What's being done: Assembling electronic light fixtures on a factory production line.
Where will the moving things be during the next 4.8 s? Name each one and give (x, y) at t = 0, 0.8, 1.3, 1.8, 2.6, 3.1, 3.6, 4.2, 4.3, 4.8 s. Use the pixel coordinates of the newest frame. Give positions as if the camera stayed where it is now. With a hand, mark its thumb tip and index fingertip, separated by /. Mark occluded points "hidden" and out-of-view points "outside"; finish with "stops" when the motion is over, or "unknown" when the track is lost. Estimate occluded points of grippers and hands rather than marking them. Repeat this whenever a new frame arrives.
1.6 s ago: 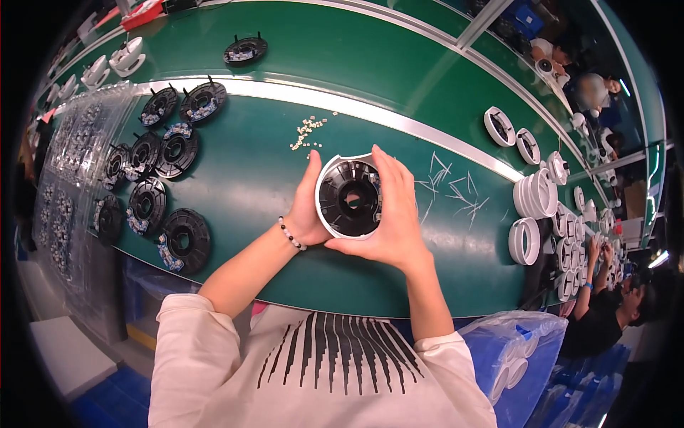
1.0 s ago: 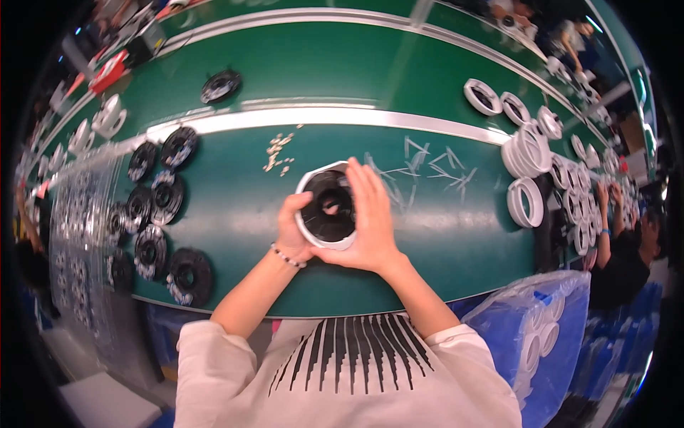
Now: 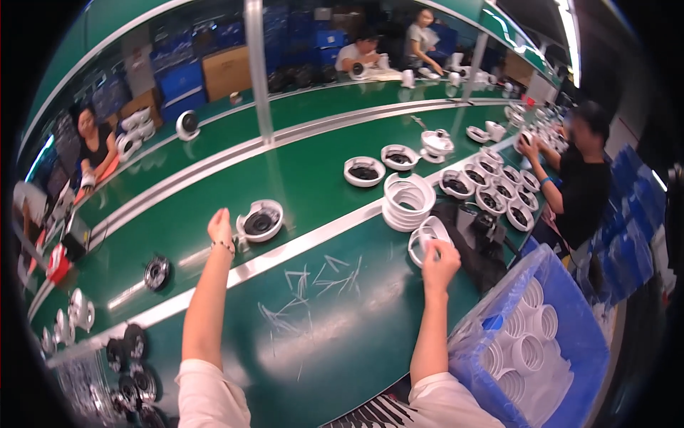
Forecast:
white plastic ring: (430, 242) (270, 379) (270, 389) (244, 335) (241, 349) (234, 371) (233, 366) (224, 369) (225, 369) (224, 362)
black disc with circuit board: (157, 272) (185, 251) (207, 274) (253, 323) (249, 353) (251, 358) (243, 359) (233, 366) (231, 366) (227, 359)
left hand: (227, 207)/(225, 208) (168, 252)/(160, 248) (193, 295)/(181, 286) (258, 348)/(233, 321) (208, 338)/(247, 321) (220, 342)/(244, 328) (209, 342)/(241, 320) (213, 360)/(234, 326) (217, 361)/(231, 323) (204, 334)/(230, 321)
right hand: (431, 244)/(434, 246) (301, 409)/(291, 399) (301, 401)/(255, 351) (253, 351)/(271, 287) (251, 371)/(269, 301) (279, 394)/(229, 322) (253, 387)/(257, 319) (249, 387)/(246, 319) (242, 386)/(251, 321) (263, 375)/(243, 351)

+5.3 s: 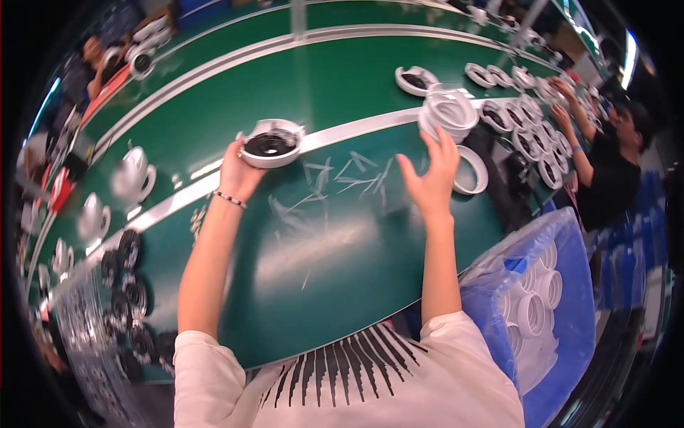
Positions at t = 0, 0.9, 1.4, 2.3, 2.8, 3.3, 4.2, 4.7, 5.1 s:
white plastic ring: (270, 144) (453, 78) stops
black disc with circuit board: (270, 143) (453, 78) stops
white plastic ring: (467, 170) (364, 195) (289, 295) (243, 227) (257, 255) (242, 248) (245, 256) (218, 252) (219, 251)
black disc with circuit board: (169, 351) (169, 351) (194, 316) (228, 236) (247, 259) (229, 255) (225, 263) (192, 259) (209, 258)
left hand: (244, 136)/(265, 133) (141, 339)/(138, 330) (202, 326)/(190, 331) (209, 228)/(224, 211) (230, 239)/(256, 224) (213, 240)/(236, 221) (196, 244)/(241, 222) (190, 266)/(198, 217) (190, 249)/(213, 229)
right hand: (403, 162)/(425, 138) (376, 240)/(378, 234) (308, 333)/(289, 315) (241, 273)/(261, 189) (271, 303)/(245, 217) (254, 297)/(248, 206) (251, 298)/(245, 211) (215, 292)/(231, 222) (243, 275)/(222, 261)

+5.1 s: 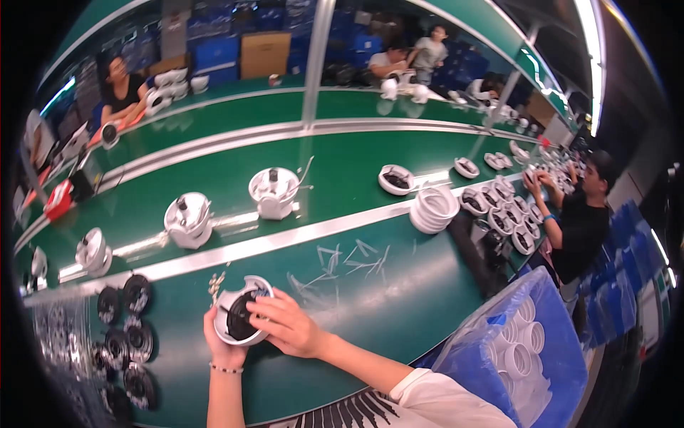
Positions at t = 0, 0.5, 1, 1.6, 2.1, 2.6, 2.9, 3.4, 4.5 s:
white plastic ring: (244, 311) (271, 307) (264, 318) (285, 329) (281, 332) (227, 262) (221, 211) (217, 207) (266, 207)
black disc with circuit board: (245, 315) (271, 308) (265, 320) (284, 324) (279, 330) (225, 262) (221, 211) (216, 206) (266, 206)
white plastic ring: (436, 204) (436, 204) (436, 204) (436, 204) (436, 204) (436, 204) (436, 204) (446, 202) (309, 360)
black disc with circuit board: (137, 293) (137, 293) (137, 293) (137, 293) (137, 293) (137, 293) (137, 293) (137, 293) (144, 272)
left hand: (213, 306)/(236, 292) (237, 305)/(259, 299) (238, 304)/(252, 310) (275, 317)/(274, 307) (274, 318)/(277, 312) (182, 258)/(200, 251) (181, 209)/(199, 208) (214, 210)/(196, 204) (139, 269)/(128, 258)
right hand: (267, 334)/(256, 319) (283, 330)/(277, 318) (286, 342)/(279, 332) (300, 298)/(299, 294) (293, 307)/(297, 300) (361, 282)/(373, 259) (430, 232)/(443, 218) (440, 207)/(441, 204) (323, 391)/(308, 341)

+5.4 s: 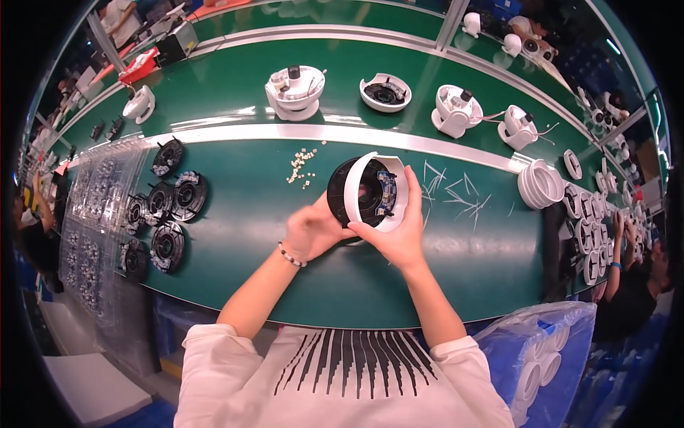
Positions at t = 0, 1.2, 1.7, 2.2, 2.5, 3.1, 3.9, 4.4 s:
white plastic ring: (376, 193) (351, 210) (336, 215) (331, 210) (324, 207) (313, 214) (310, 202) (323, 208)
black disc with circuit board: (359, 193) (339, 211) (335, 215) (331, 213) (324, 209) (315, 217) (311, 204) (318, 209)
left hand: (328, 201)/(357, 177) (319, 191)/(346, 178) (317, 190)/(347, 184) (309, 189)/(344, 183) (298, 184)/(336, 178) (296, 189)/(333, 183) (296, 188)/(335, 176) (303, 177)/(339, 185)
right hand: (351, 226)/(408, 169) (347, 252)/(374, 175) (333, 256)/(354, 181) (321, 247)/(361, 175) (313, 242)/(360, 176) (322, 256)/(335, 172) (315, 240)/(347, 168) (343, 241)/(334, 230)

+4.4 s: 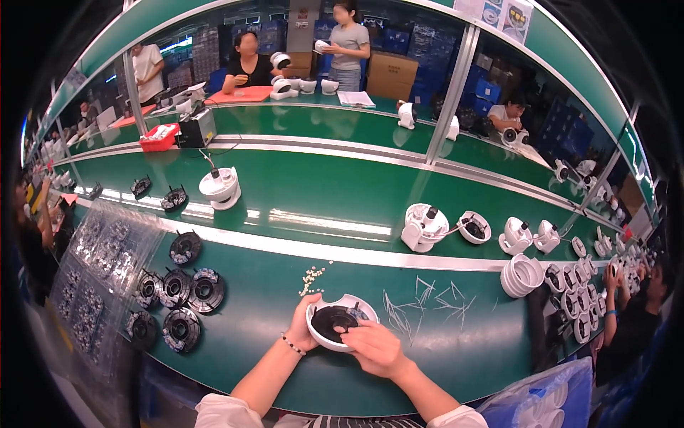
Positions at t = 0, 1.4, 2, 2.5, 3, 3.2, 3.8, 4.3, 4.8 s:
white plastic ring: (342, 323) (375, 219) (411, 246) stops
black disc with circuit board: (338, 323) (375, 220) (411, 246) stops
white plastic ring: (526, 274) (523, 276) (521, 274) (534, 264) (384, 362) (366, 373) (365, 357) (385, 315) (386, 315)
black disc with circuit board: (205, 290) (205, 290) (205, 290) (211, 286) (237, 297) (264, 284) (308, 275) (354, 309) (351, 301)
left hand: (317, 293)/(347, 301) (342, 209)/(328, 209) (240, 272)/(242, 261) (198, 277)/(195, 259) (235, 293)/(227, 272) (257, 273)/(248, 261) (277, 262)/(292, 257) (336, 304)/(348, 284) (341, 312)/(331, 285)
right hand: (352, 348)/(347, 339) (511, 282)/(518, 274) (518, 275)/(524, 274) (530, 266)/(532, 268) (381, 392)/(385, 389) (360, 404)/(363, 393) (359, 382)/(378, 324) (391, 325)/(394, 295) (388, 329)/(402, 293)

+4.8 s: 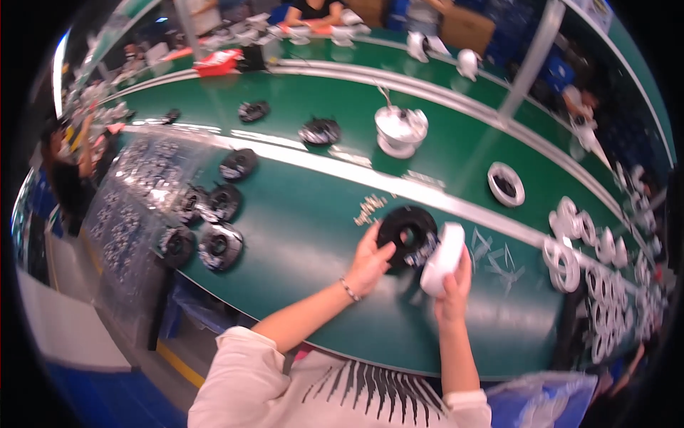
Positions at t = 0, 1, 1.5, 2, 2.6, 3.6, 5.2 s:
white plastic ring: (442, 260) (433, 258) (412, 269) (412, 265) (429, 261) (406, 141) (406, 141)
black disc with circuit board: (407, 238) (409, 262) (407, 268) (408, 267) (424, 263) (407, 140) (407, 140)
white plastic ring: (560, 263) (560, 263) (560, 263) (560, 263) (560, 263) (566, 259) (406, 307)
black disc with circuit board: (320, 132) (320, 132) (320, 132) (320, 132) (320, 132) (320, 132) (377, 226)
left hand: (396, 247)/(391, 217) (387, 234)/(413, 237) (367, 228)/(414, 243) (392, 247)/(416, 246) (381, 231)/(397, 231) (363, 123)/(355, 97) (354, 209)/(355, 201)
right hand: (444, 275)/(462, 241) (391, 298)/(446, 240) (382, 298)/(431, 241) (386, 302)/(429, 237) (413, 306)/(459, 249) (556, 264)/(559, 260) (397, 339)/(420, 274)

